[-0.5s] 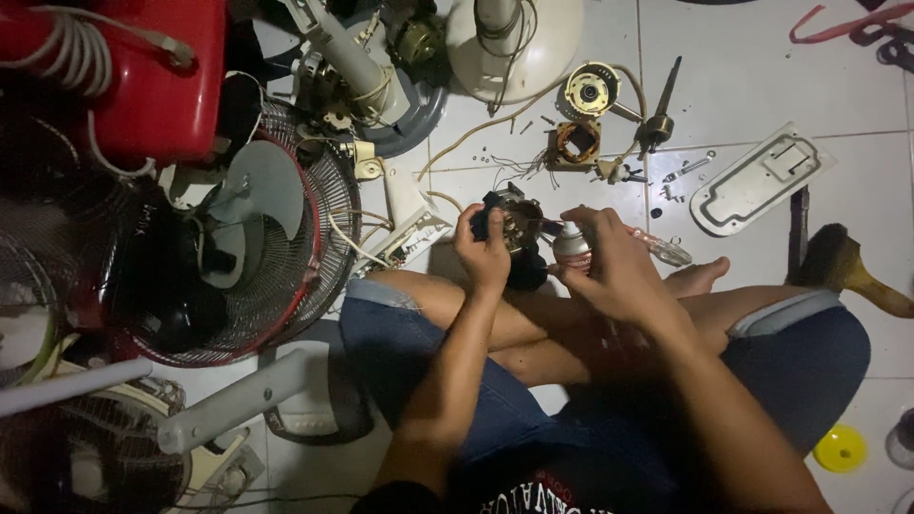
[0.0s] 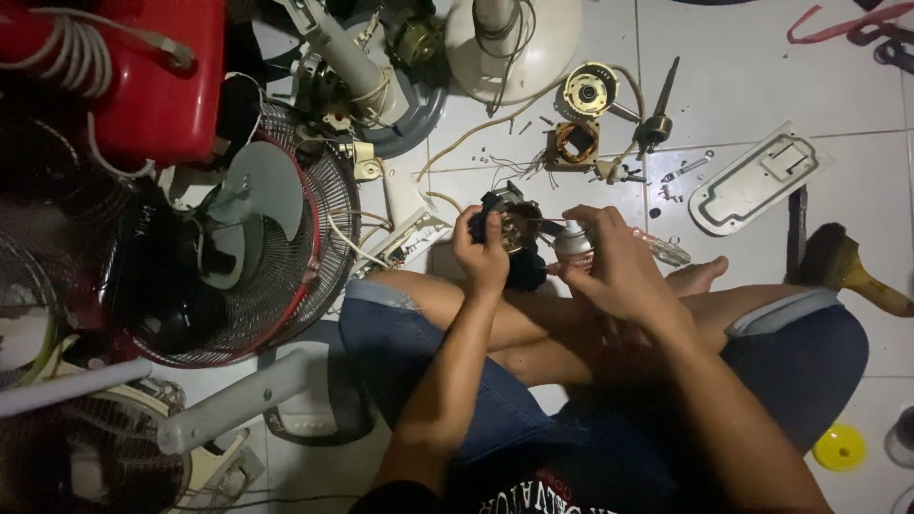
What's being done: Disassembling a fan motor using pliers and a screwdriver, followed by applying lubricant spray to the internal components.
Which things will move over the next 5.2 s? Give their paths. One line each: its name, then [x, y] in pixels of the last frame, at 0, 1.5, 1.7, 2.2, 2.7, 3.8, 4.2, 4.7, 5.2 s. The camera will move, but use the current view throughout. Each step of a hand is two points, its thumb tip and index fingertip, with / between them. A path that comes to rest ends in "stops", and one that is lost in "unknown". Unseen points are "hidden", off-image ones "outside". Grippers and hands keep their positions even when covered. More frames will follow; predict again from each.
lubricant spray can with red straw: [580, 264] [586, 260] [586, 260] [617, 261] [690, 193] [656, 207] stops
red-handled pliers: hidden hidden [563, 272] [563, 272] [563, 272] [563, 272] [563, 272] [563, 272] [547, 246]
left hand: [495, 213]/[486, 209] [491, 218]/[484, 212] [489, 216]/[484, 211] [485, 210]/[483, 207] [479, 203]/[489, 204] [479, 200]/[488, 206] [474, 198]/[481, 201] [474, 202]/[482, 204] [484, 203]/[485, 205]
right hand: [559, 271]/[569, 211] [577, 266]/[578, 207] [577, 267]/[578, 208] [597, 275]/[613, 190] [681, 203]/[740, 137] [639, 214]/[685, 173] [591, 259]/[600, 242] [589, 274]/[596, 275] [557, 265]/[550, 250]

